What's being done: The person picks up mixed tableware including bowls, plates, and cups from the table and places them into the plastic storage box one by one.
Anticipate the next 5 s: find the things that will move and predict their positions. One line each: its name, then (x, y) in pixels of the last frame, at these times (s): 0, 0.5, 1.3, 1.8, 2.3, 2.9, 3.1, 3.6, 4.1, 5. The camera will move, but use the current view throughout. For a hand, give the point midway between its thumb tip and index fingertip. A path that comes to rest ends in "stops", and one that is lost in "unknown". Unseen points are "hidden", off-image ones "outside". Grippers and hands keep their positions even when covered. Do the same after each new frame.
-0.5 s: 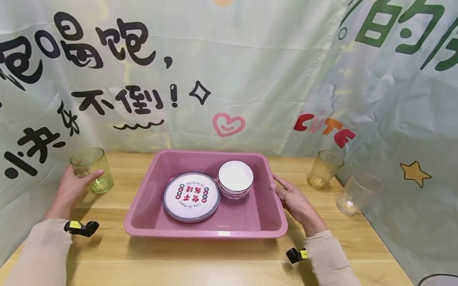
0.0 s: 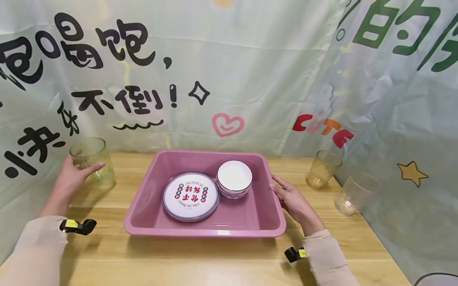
green translucent cup: (94, 163) (95, 147) (117, 137) (137, 139) (164, 144) (189, 152) (196, 156) (211, 163) (223, 169) (230, 183)
left hand: (92, 156) (95, 142) (118, 132) (139, 134) (167, 139) (191, 145) (199, 148) (215, 155) (227, 160) (233, 173)
right hand: (274, 180) (274, 180) (274, 181) (275, 182) (280, 172) (268, 158) (260, 155) (243, 154) (237, 154) (237, 169)

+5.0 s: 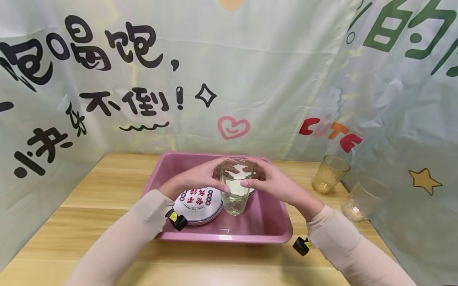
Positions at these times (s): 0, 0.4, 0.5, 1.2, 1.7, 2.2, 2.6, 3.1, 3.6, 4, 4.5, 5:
green translucent cup: (236, 187) (237, 194) (236, 195) (235, 206) stops
left hand: (239, 177) (239, 183) (239, 185) (238, 197) (237, 201) (236, 199) (233, 190) (217, 186) (192, 182) (177, 177) (160, 172) (150, 170)
right hand: (244, 172) (246, 179) (246, 182) (245, 195) (246, 199) (249, 198) (257, 194) (266, 190) (280, 188) (297, 183) (314, 183) (322, 179)

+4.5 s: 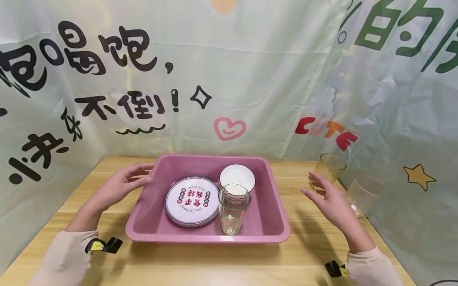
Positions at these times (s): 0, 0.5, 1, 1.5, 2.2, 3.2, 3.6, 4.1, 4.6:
clear colorless cup: (365, 197) (365, 197) (365, 197) (365, 197) (365, 197) (358, 196) (353, 195) (346, 193) (339, 192)
left hand: (156, 174) (147, 173) (147, 175) (152, 178) (156, 185) stops
right hand: (310, 181) (317, 178) (335, 174) (367, 175) (381, 183) (374, 190) (368, 188) (361, 186) (353, 183)

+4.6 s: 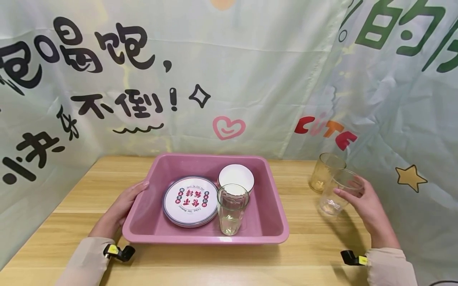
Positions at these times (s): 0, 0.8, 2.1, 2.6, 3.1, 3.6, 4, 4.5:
clear colorless cup: (341, 193) (331, 193) (313, 181) (292, 176) (271, 172) (254, 172) (242, 176) (235, 182)
left hand: (153, 186) (153, 185) (155, 171) (183, 161) (218, 157) (238, 152) (239, 151) (233, 159)
right hand: (352, 184) (341, 183) (316, 164) (295, 158) (275, 153) (259, 154) (247, 158) (241, 166)

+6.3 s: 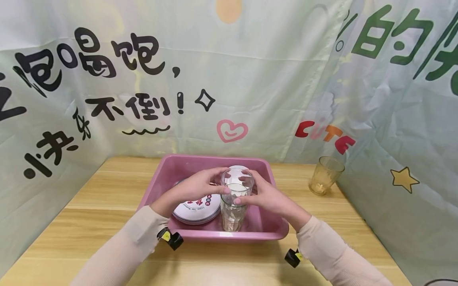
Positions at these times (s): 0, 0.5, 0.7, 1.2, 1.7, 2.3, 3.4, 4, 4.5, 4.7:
amber translucent cup: (326, 176) (326, 176) (326, 176) (326, 176) (326, 176) (326, 176) (326, 176) (317, 171) stops
left hand: (235, 180) (229, 180) (223, 181) (203, 178) (179, 176) (159, 173) (158, 177) stops
right hand: (243, 185) (246, 184) (249, 184) (264, 182) (284, 177) (311, 177) (344, 175) (341, 172) (338, 169) (337, 168)

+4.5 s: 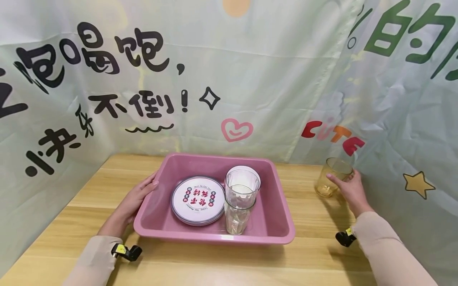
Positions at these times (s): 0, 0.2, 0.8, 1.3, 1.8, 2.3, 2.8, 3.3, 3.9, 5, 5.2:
amber translucent cup: (333, 177) (333, 177) (333, 177) (329, 177) (327, 174) (325, 170) (318, 165) (312, 161) (305, 157) (277, 143) (271, 143)
left hand: (160, 177) (160, 177) (160, 177) (160, 177) (160, 177) (161, 177) (161, 177) (161, 175) (169, 161) (236, 132) (242, 131)
right hand: (346, 171) (346, 171) (345, 170) (340, 170) (337, 166) (334, 160) (327, 155) (320, 151) (309, 145) (283, 127) (277, 128)

